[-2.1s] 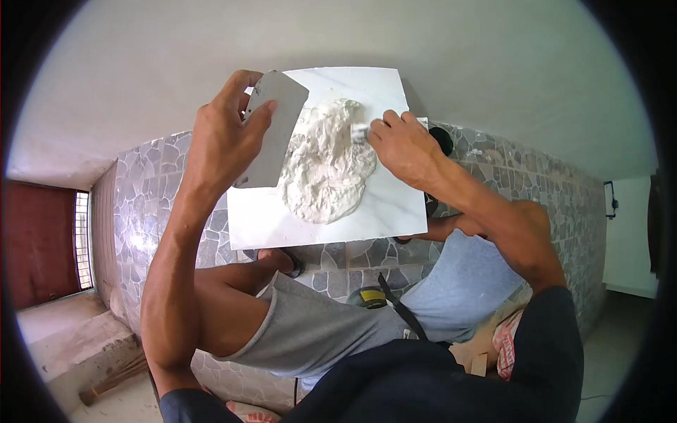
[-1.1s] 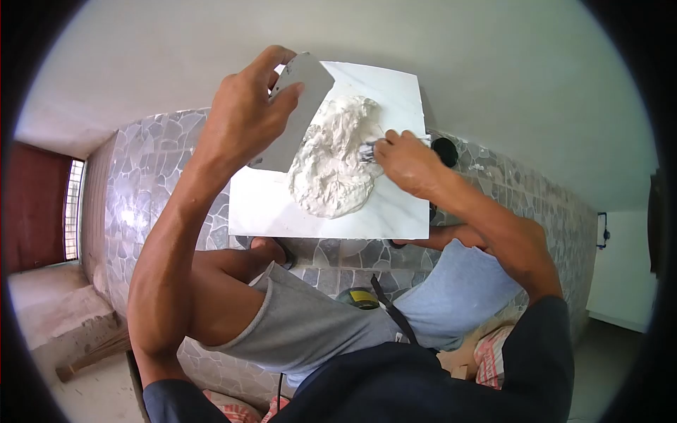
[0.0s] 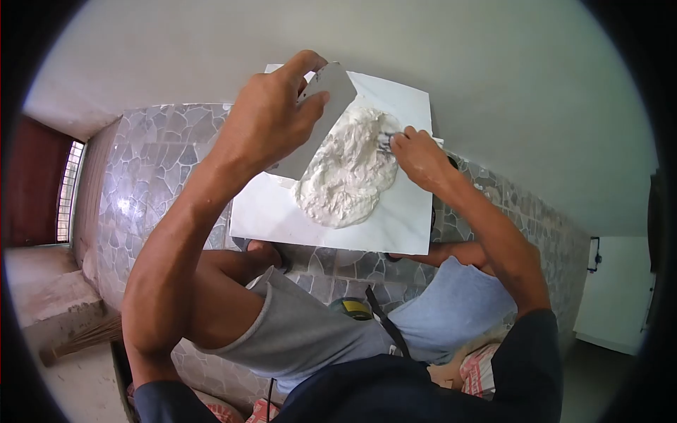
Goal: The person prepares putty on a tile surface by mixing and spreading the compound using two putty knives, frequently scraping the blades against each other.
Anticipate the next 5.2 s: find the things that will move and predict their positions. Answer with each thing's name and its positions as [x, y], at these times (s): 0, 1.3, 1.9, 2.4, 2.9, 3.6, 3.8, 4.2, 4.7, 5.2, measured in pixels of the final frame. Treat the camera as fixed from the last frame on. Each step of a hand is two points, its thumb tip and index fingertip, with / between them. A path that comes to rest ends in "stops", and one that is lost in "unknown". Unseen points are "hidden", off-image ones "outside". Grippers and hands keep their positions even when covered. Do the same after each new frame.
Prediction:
small putty-smeared scraper blade: [394, 143] [390, 139] [387, 136] [375, 172] [358, 188] [380, 179] [375, 190] [356, 161] [355, 183] [352, 184]
right hand: [411, 155]/[399, 147] [412, 163]/[399, 153] [407, 153]/[397, 144] [389, 192]/[381, 177] [369, 208]/[362, 192] [394, 206]/[386, 187] [389, 207]/[384, 197] [374, 191]/[371, 180] [372, 201]/[360, 184] [362, 206]/[358, 192]

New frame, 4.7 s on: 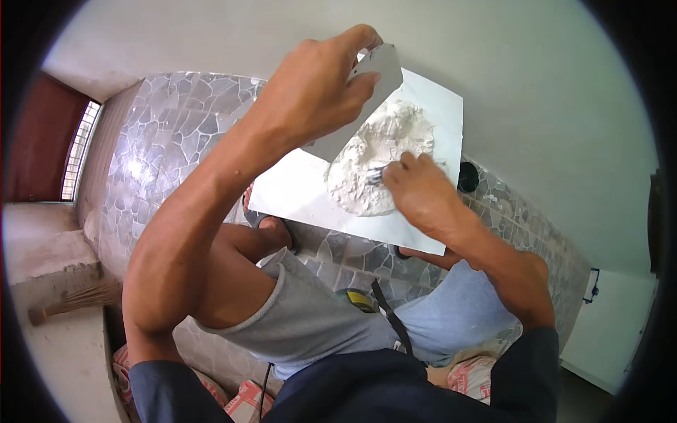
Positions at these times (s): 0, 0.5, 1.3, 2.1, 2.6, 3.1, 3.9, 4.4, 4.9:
small putty-smeared scraper blade: [387, 173] [384, 174] [384, 172] [403, 150] [415, 135] [408, 145] [400, 136] [404, 187] [414, 148]
right hand: [401, 194]/[391, 175] [391, 197]/[388, 183] [397, 196]/[391, 183] [417, 169]/[411, 158] [426, 157]/[424, 151] [425, 159]/[419, 154] [417, 165]/[411, 153] [415, 204]/[410, 189] [433, 169]/[423, 157]

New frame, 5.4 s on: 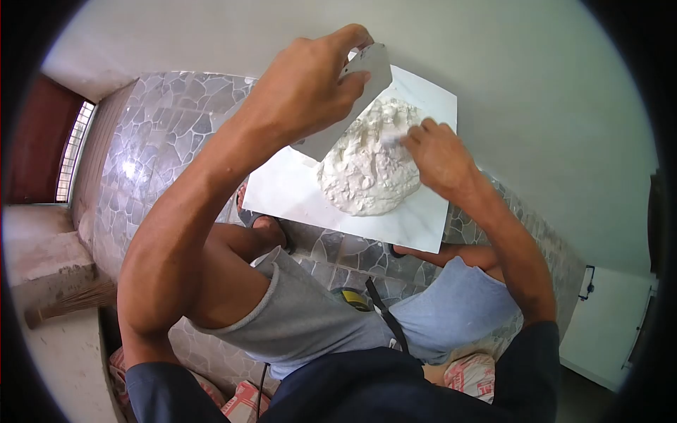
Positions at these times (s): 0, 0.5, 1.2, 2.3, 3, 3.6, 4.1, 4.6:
large gray metal trowel: [346, 104] [351, 102] [350, 101] [348, 99] [344, 96] [340, 93] [340, 93] [331, 87]
small putty-smeared scraper blade: [400, 139] [398, 145] [415, 130] [406, 104] [389, 121] [401, 101] [396, 126] [376, 137]
left hand: [364, 76]/[362, 44] [370, 71]/[370, 40] [365, 75]/[361, 44] [365, 73]/[364, 42] [359, 68]/[357, 39] [360, 64]/[356, 35] [354, 65]/[351, 35] [347, 57]/[339, 29]
right hand: [419, 156]/[412, 148] [418, 160]/[407, 156] [437, 140]/[424, 134] [424, 124]/[413, 117] [407, 137]/[399, 130] [422, 115]/[408, 108] [421, 139]/[408, 129] [393, 156]/[390, 147]

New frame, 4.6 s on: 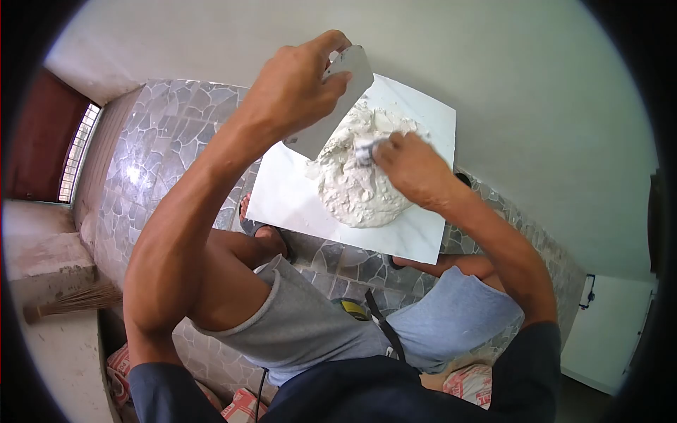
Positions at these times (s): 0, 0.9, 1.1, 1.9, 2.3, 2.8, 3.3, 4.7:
small putty-smeared scraper blade: [376, 151] [371, 143] [379, 164] [379, 159] [390, 173] [409, 166] [395, 175] [391, 182]
right hand: [391, 170]/[389, 161] [389, 158]/[385, 151] [393, 170]/[389, 164] [398, 176]/[394, 169] [407, 190]/[406, 184] [420, 181]/[409, 172] [414, 192]/[407, 188] [418, 191]/[403, 185]

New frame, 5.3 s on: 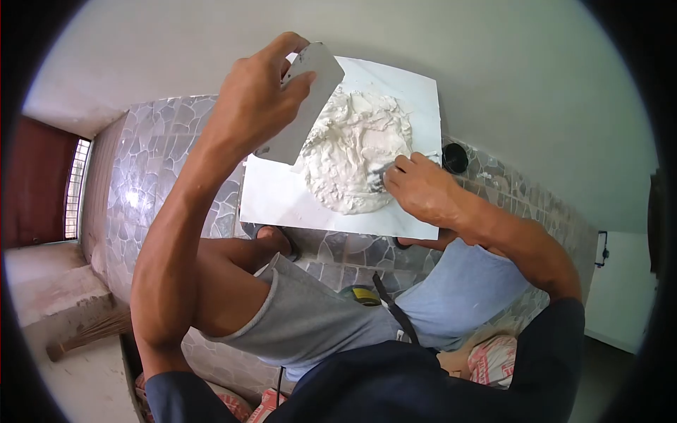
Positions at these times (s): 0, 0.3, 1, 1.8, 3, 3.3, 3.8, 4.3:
large gray metal trowel: [301, 105] [306, 103] [297, 102] [289, 102] [290, 97] [289, 98] [285, 95] [286, 91]
small putty-smeared scraper blade: [388, 174] [387, 168] [370, 149] [362, 118] [351, 121] [354, 114] [362, 91] [349, 85]
left hand: [310, 77]/[300, 51] [313, 69]/[303, 43] [305, 71]/[295, 41] [296, 71]/[292, 42] [293, 67]/[290, 40] [296, 64]/[286, 36] [292, 63]/[282, 35] [294, 57]/[284, 31]
right hand: [403, 189]/[401, 184] [401, 180]/[400, 176] [388, 160]/[386, 156] [383, 129]/[369, 123] [370, 125]/[366, 124] [377, 120]/[367, 120] [384, 98]/[363, 93] [371, 92]/[353, 89]

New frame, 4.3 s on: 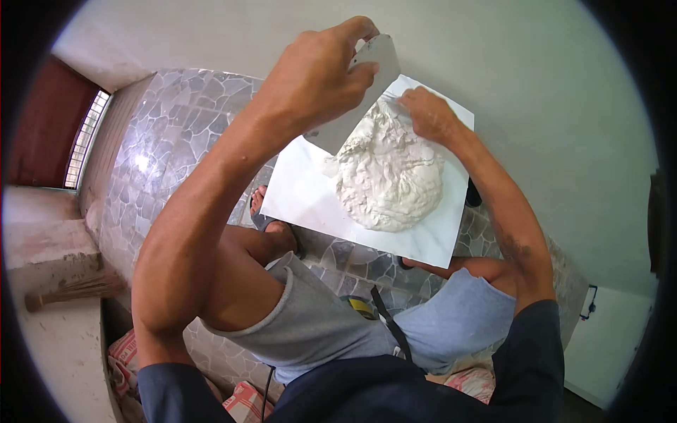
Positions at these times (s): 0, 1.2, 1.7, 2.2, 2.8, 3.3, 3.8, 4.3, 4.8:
large gray metal trowel: [355, 96] [351, 97] [344, 92] [339, 92] [343, 97] [341, 96] [336, 96] [344, 93] [337, 91]
small putty-smeared scraper blade: [398, 102] [386, 136] [385, 108] [379, 157] [384, 161] [371, 163] [401, 178] [366, 154] [360, 156]
left hand: [374, 64]/[367, 35] [364, 66]/[358, 36] [356, 57]/[352, 28] [349, 58]/[343, 34] [354, 66]/[348, 41] [352, 57]/[346, 30] [348, 60]/[345, 36] [356, 55]/[348, 31] [344, 51]/[339, 27]
right hand: [417, 114]/[401, 106] [412, 142]/[398, 139] [407, 116]/[393, 112] [397, 176]/[389, 163] [402, 181]/[398, 171] [389, 180]/[380, 168] [420, 190]/[414, 183] [385, 169]/[380, 161] [376, 176]/[364, 162]

